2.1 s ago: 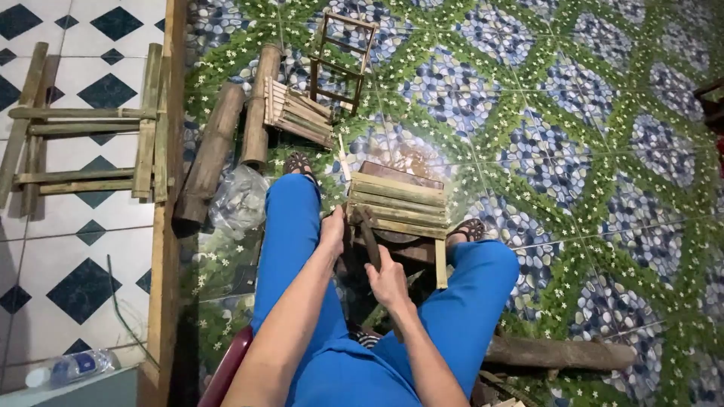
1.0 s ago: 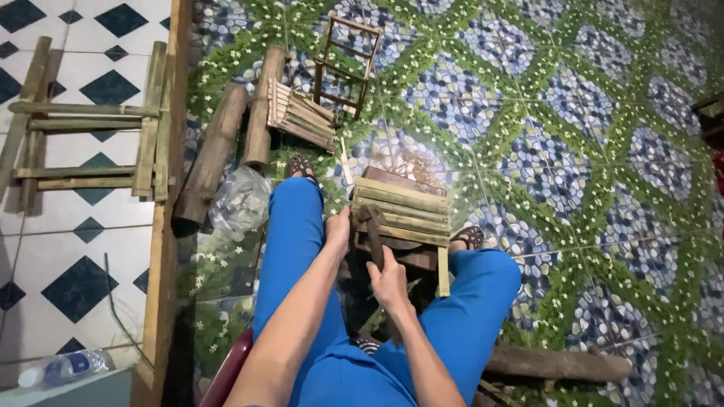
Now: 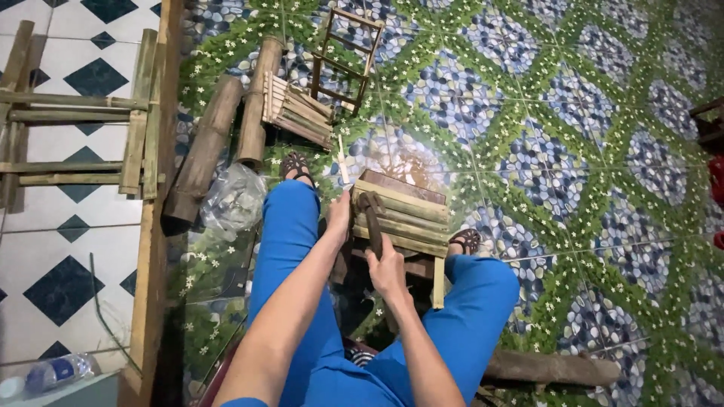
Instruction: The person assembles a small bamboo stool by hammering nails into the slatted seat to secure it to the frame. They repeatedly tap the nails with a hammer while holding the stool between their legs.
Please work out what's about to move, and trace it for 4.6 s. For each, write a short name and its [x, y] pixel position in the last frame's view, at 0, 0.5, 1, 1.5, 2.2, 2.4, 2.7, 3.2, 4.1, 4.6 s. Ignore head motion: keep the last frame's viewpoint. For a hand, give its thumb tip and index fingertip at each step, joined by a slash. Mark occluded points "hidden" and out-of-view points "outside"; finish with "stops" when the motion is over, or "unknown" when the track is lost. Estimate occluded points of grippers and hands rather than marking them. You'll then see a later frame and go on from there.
claw hammer with wooden handle: [377, 241] [383, 230] [376, 221] [393, 221] [450, 241] [449, 242] [451, 251] [455, 252] [451, 264] [447, 269]
left hand: [347, 190]/[345, 203] [348, 183]/[345, 198] [349, 175]/[351, 193] [355, 175]/[353, 186] [354, 185]/[352, 191] [354, 188]/[354, 195] [356, 189]/[356, 198] [361, 187]/[355, 191] [421, 221]/[411, 193] [421, 222]/[411, 194]
right hand: [366, 252]/[374, 236] [374, 242]/[382, 228] [371, 229]/[376, 217] [386, 229]/[393, 216] [442, 246]/[451, 238] [441, 247]/[450, 240] [442, 256]/[448, 251] [446, 258]/[449, 253] [440, 271]/[447, 263] [435, 274]/[446, 268]

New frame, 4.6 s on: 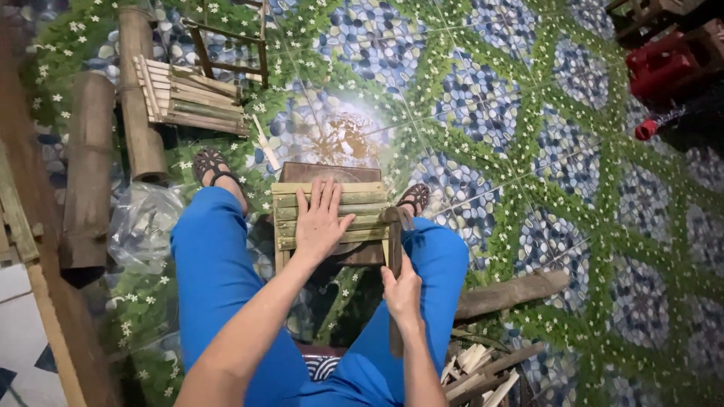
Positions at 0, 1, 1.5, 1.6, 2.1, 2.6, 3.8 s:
claw hammer with wooden handle: [395, 260] [402, 274] [400, 272] [399, 268] [378, 259] stops
left hand: [358, 216]/[340, 187] [355, 215]/[339, 182] [354, 217]/[335, 184] [352, 211]/[334, 183] [286, 221]/[286, 221] [286, 226]/[278, 244] [289, 231]/[287, 243]
right hand: [383, 269]/[394, 257] [393, 282]/[398, 267] [389, 281]/[394, 280] [389, 279]/[392, 280] [370, 261]/[361, 259] stops

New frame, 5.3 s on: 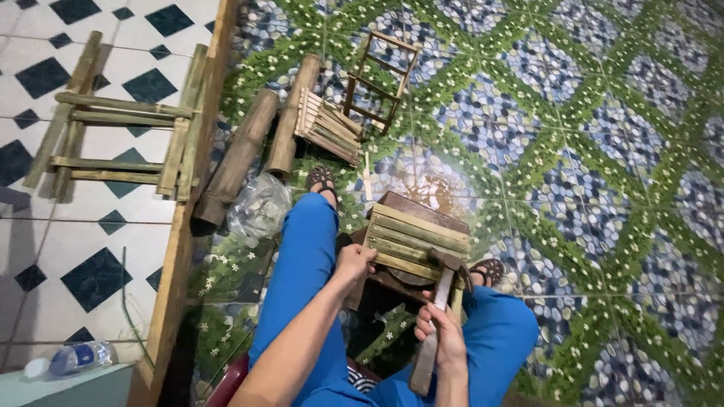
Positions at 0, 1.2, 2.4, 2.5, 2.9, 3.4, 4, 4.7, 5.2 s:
claw hammer with wooden handle: [439, 305] [390, 292] [387, 285] [385, 288] [387, 280] [392, 283] [391, 270] [390, 256] [399, 253]
left hand: [374, 250]/[368, 259] [355, 239]/[363, 250] [355, 227]/[365, 240] [354, 227]/[364, 240] [359, 224]/[361, 238] [357, 218]/[362, 230] [362, 210]/[371, 227] [365, 205]/[373, 218] [368, 196]/[379, 210]
right hand: [429, 305]/[424, 292] [379, 304]/[390, 280] [377, 300]/[391, 278] [376, 302]/[384, 281] [376, 294]/[386, 275] [382, 295]/[398, 275] [378, 282]/[391, 267] [381, 268]/[391, 253] [391, 264]/[401, 249]

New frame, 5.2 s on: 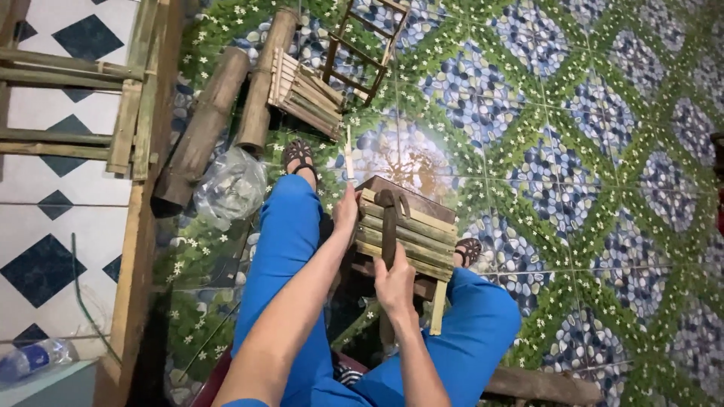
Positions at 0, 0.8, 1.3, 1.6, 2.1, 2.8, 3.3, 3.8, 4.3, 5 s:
claw hammer with wooden handle: [388, 244] [392, 243] [471, 276] [463, 271] [468, 279] [463, 290] [455, 291] [456, 305] [450, 308] [452, 319]
left hand: [354, 180]/[364, 194] [372, 189]/[367, 197] [364, 197]/[359, 199] [355, 203]/[351, 205] [358, 203]/[352, 205] [368, 201]/[360, 203] [375, 204]/[362, 199] [367, 222]/[352, 216] [365, 224]/[354, 217] [356, 231]/[347, 231]
right hand: [379, 257]/[389, 240] [382, 254]/[388, 243] [458, 282]/[461, 277] [451, 278]/[461, 269] [455, 283]/[468, 273] [447, 299]/[458, 288] [445, 297]/[456, 286] [443, 310]/[452, 302] [437, 316]/[449, 305] [440, 325]/[445, 319]

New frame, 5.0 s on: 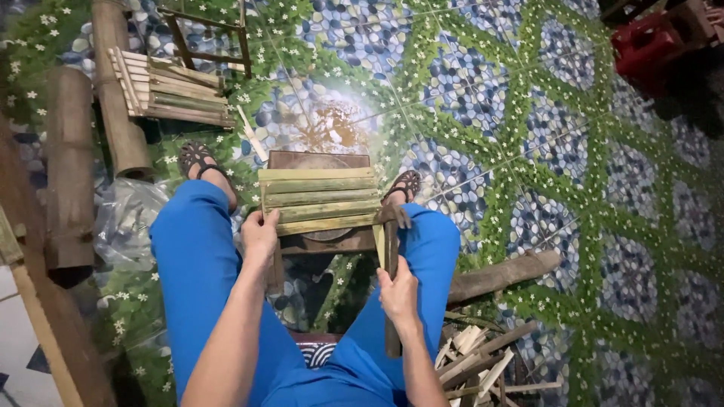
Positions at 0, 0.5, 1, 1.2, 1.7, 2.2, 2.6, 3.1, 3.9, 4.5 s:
claw hammer with wooden handle: [391, 260] [394, 260] [331, 263] [324, 263] [311, 258] [304, 253] [302, 248] [297, 233] [379, 221] [383, 206]
left hand: [277, 215]/[270, 218] [272, 213]/[269, 219] [270, 222]/[272, 224] [272, 220]/[273, 225] [264, 218]/[269, 221] [263, 216]/[272, 215] [261, 210]/[266, 211] [261, 200]/[267, 199] [271, 174]/[271, 177] [268, 182]/[269, 190]
right hand: [381, 271]/[386, 263] [383, 270]/[385, 266] [324, 281]/[328, 260] [318, 283]/[321, 260] [306, 278]/[309, 251] [299, 273]/[304, 252] [298, 268]/[303, 248] [290, 254]/[296, 233] [369, 229]/[369, 234] [378, 217]/[382, 210]

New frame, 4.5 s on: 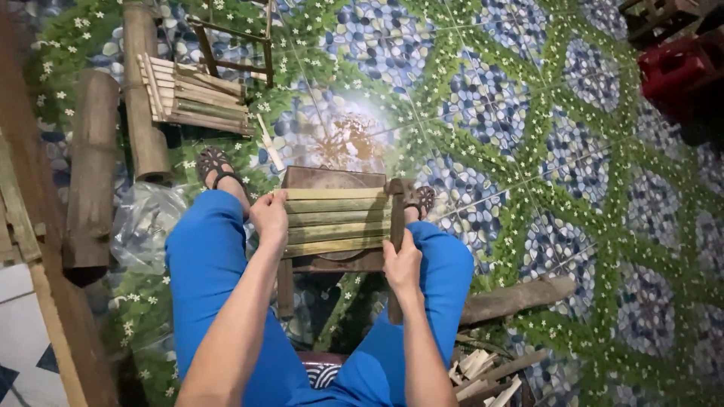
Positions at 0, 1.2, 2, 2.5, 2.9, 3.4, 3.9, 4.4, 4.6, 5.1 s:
claw hammer with wooden handle: [397, 231] [358, 233] [396, 244] [398, 234] [397, 251] [399, 262] [398, 267] [399, 270] [404, 273] [404, 284]
left hand: [283, 197]/[283, 204] [283, 190]/[287, 199] [288, 200]/[283, 205] [288, 199]/[281, 203] [289, 200]/[282, 204] [289, 202]/[284, 206] [291, 213]/[280, 222] [292, 214]/[278, 222] [295, 217]/[277, 225] [295, 218]/[271, 221]
right hand: [391, 242]/[395, 234] [351, 248]/[355, 229] [389, 253]/[392, 247] [391, 242]/[406, 233] [388, 259]/[392, 252] [389, 271]/[390, 267] [389, 274]/[393, 265] [388, 280]/[392, 272] [394, 283]/[397, 277] [392, 294]/[396, 291]

